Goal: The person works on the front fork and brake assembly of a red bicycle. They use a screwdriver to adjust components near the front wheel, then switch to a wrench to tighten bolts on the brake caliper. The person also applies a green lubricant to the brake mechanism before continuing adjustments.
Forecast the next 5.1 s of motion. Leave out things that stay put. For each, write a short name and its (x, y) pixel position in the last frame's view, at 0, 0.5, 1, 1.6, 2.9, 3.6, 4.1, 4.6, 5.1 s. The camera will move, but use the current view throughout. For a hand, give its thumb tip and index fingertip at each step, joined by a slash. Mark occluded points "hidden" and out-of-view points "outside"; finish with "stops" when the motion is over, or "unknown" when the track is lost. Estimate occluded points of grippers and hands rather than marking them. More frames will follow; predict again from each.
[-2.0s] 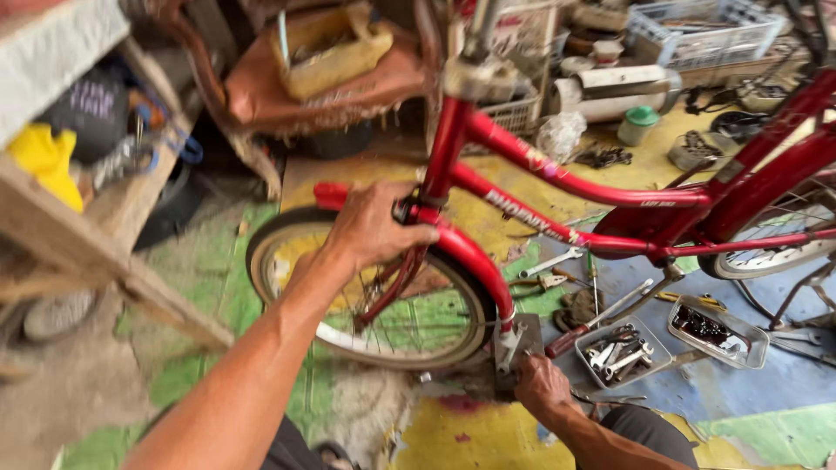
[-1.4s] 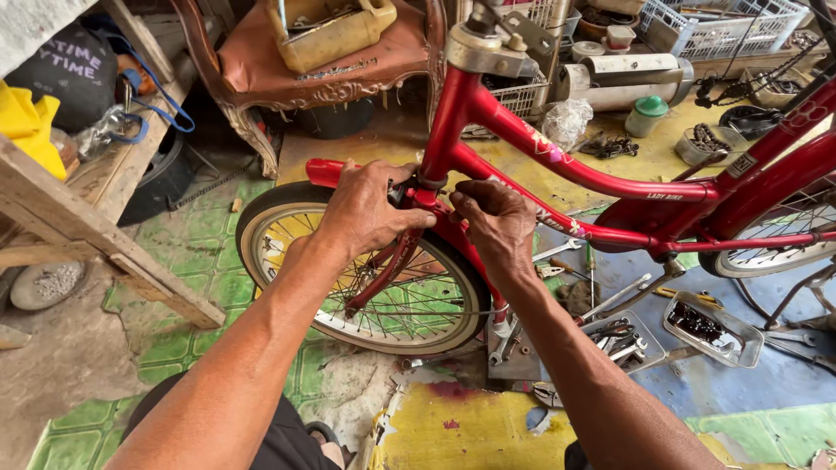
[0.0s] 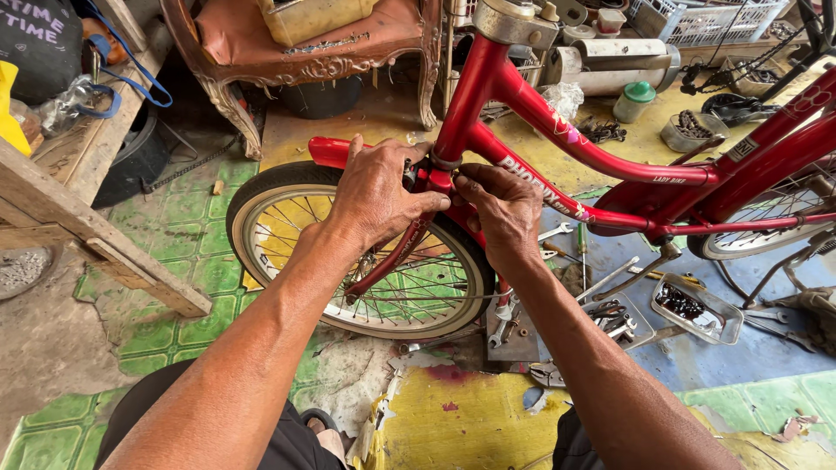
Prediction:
left hand: (449, 208)/(436, 160) (442, 212)/(408, 128) (442, 211)/(410, 133) (440, 211)/(410, 133) (444, 212)/(409, 127) (442, 211)/(409, 128) (450, 209)/(414, 126) (469, 186)/(424, 130) (460, 181)/(418, 131)
right hand: (459, 181)/(457, 170) (459, 176)/(455, 171) (455, 178)/(455, 172) (456, 179)/(456, 172) (461, 171)/(457, 175) (461, 181)/(451, 180) (477, 181)/(468, 176) (545, 319)/(550, 321) (487, 336)/(509, 357)

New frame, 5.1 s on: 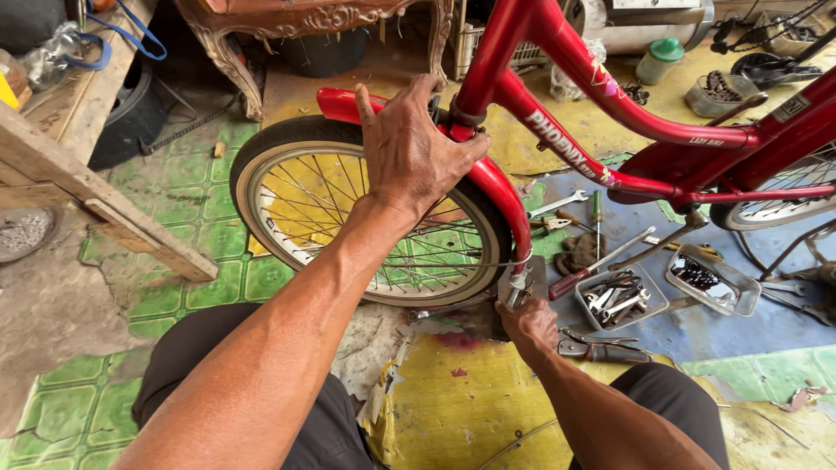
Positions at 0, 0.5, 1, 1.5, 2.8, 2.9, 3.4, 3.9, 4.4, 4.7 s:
small steel wrench: (515, 292) (520, 296) (521, 290) (590, 216) (500, 149) (498, 146) (508, 147) (498, 145) (521, 139) (506, 127)
left hand: (485, 139)/(440, 82) (485, 139)/(442, 81) (486, 144)/(443, 81) (484, 157)/(443, 81) (484, 151)/(443, 81) (483, 153)/(447, 84) (486, 155)/(445, 82) (485, 156)/(447, 85) (486, 162)/(438, 74) (481, 167)/(436, 77)
right hand: (496, 305)/(517, 326) (514, 307)/(530, 320) (509, 301)/(513, 308) (576, 245)/(565, 236) (509, 166)/(496, 173) (508, 169)/(509, 180) (511, 168)/(502, 152) (507, 163)/(492, 151) (516, 159)/(514, 177) (488, 129)/(486, 127)

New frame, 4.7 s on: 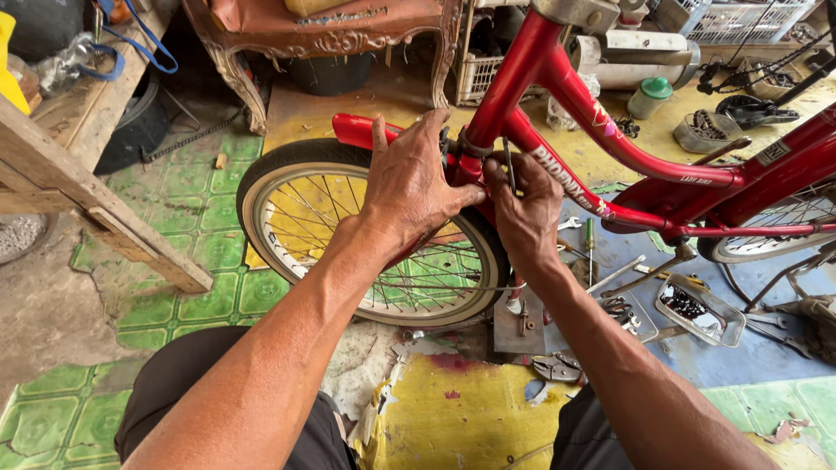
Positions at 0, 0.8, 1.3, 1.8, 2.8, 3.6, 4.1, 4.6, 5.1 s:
small steel wrench: (509, 167) (510, 166) (506, 169) (507, 165) (493, 180) (496, 179) (497, 179) (498, 183) (498, 191)
left hand: (481, 197)/(442, 111) (483, 196)/(443, 112) (481, 197)/(444, 112) (481, 199)/(445, 114) (455, 153)/(437, 141) (450, 157)/(433, 148) stops
right hand: (489, 162)/(487, 160) (492, 160)/(490, 172) (491, 174)/(487, 166) (488, 166)/(486, 162) (503, 194)/(498, 191) (503, 186)/(498, 182) (499, 184)/(498, 191) (504, 196)/(501, 197) (504, 198)/(506, 202)

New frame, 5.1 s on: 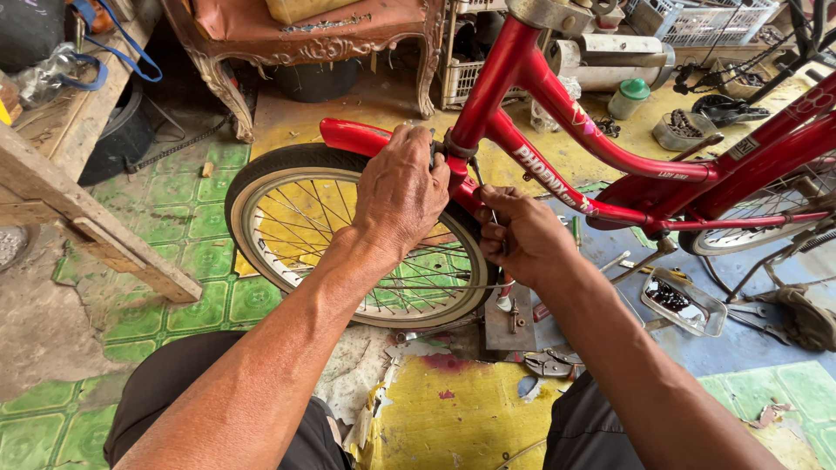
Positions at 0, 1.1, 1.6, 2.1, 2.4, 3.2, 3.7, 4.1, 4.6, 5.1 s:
small steel wrench: (485, 191) (482, 188) (492, 188) (481, 182) (481, 182) (485, 186) (484, 184) (480, 182) (480, 172) (481, 187)
right hand: (491, 197)/(492, 201) (490, 194)/(486, 203) (496, 198)/(497, 204) (491, 192)/(488, 202) (492, 188)/(490, 198) (489, 194)/(490, 203) (495, 194)/(497, 207) (491, 190)/(493, 204) (488, 176)/(493, 176) (487, 194)/(488, 209)

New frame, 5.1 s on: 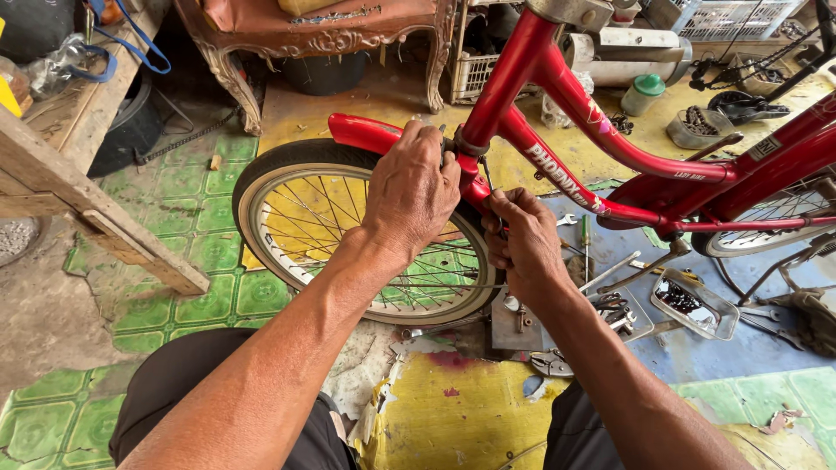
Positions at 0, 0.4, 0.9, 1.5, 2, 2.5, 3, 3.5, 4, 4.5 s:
small steel wrench: (491, 187) (491, 183) (493, 181) (491, 185) (492, 182) (486, 187) (504, 168) (486, 190) (477, 185) (485, 194)
right hand: (497, 194)/(499, 209) (500, 187)/(505, 204) (491, 168)/(503, 162) (499, 194)/(503, 208) (502, 187)/(505, 205) (492, 187)/(489, 205) (505, 170)/(503, 164) (493, 193)/(489, 207) (483, 193)/(475, 202) (486, 206)/(490, 216)

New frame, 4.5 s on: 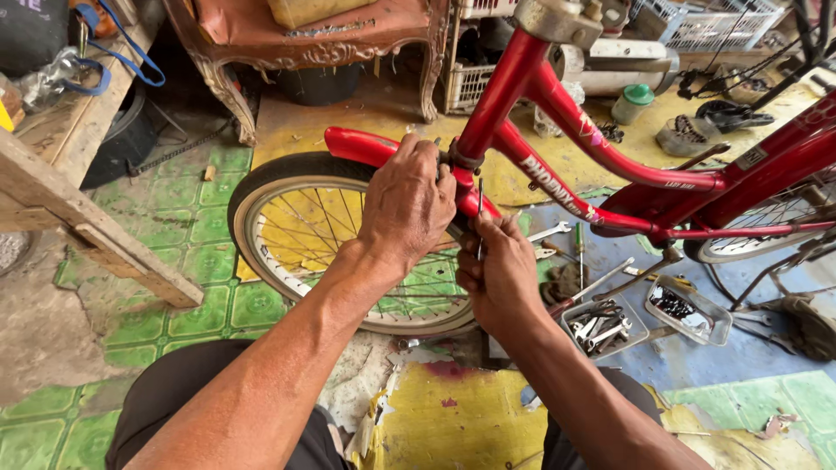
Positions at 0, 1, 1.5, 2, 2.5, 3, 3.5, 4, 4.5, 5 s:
small steel wrench: (481, 206) (477, 189) (480, 217) (479, 201) (472, 198) (472, 198) (501, 173) (484, 214) (472, 200) (485, 196)
right hand: (482, 218)/(485, 228) (487, 194)/(495, 190) (482, 222)/(479, 238) (480, 208)/(478, 225) (471, 206)/(467, 214) (470, 204)/(463, 211) (502, 161)/(499, 159) (484, 226)/(488, 229) (478, 212)/(475, 221) (492, 181)/(495, 177)

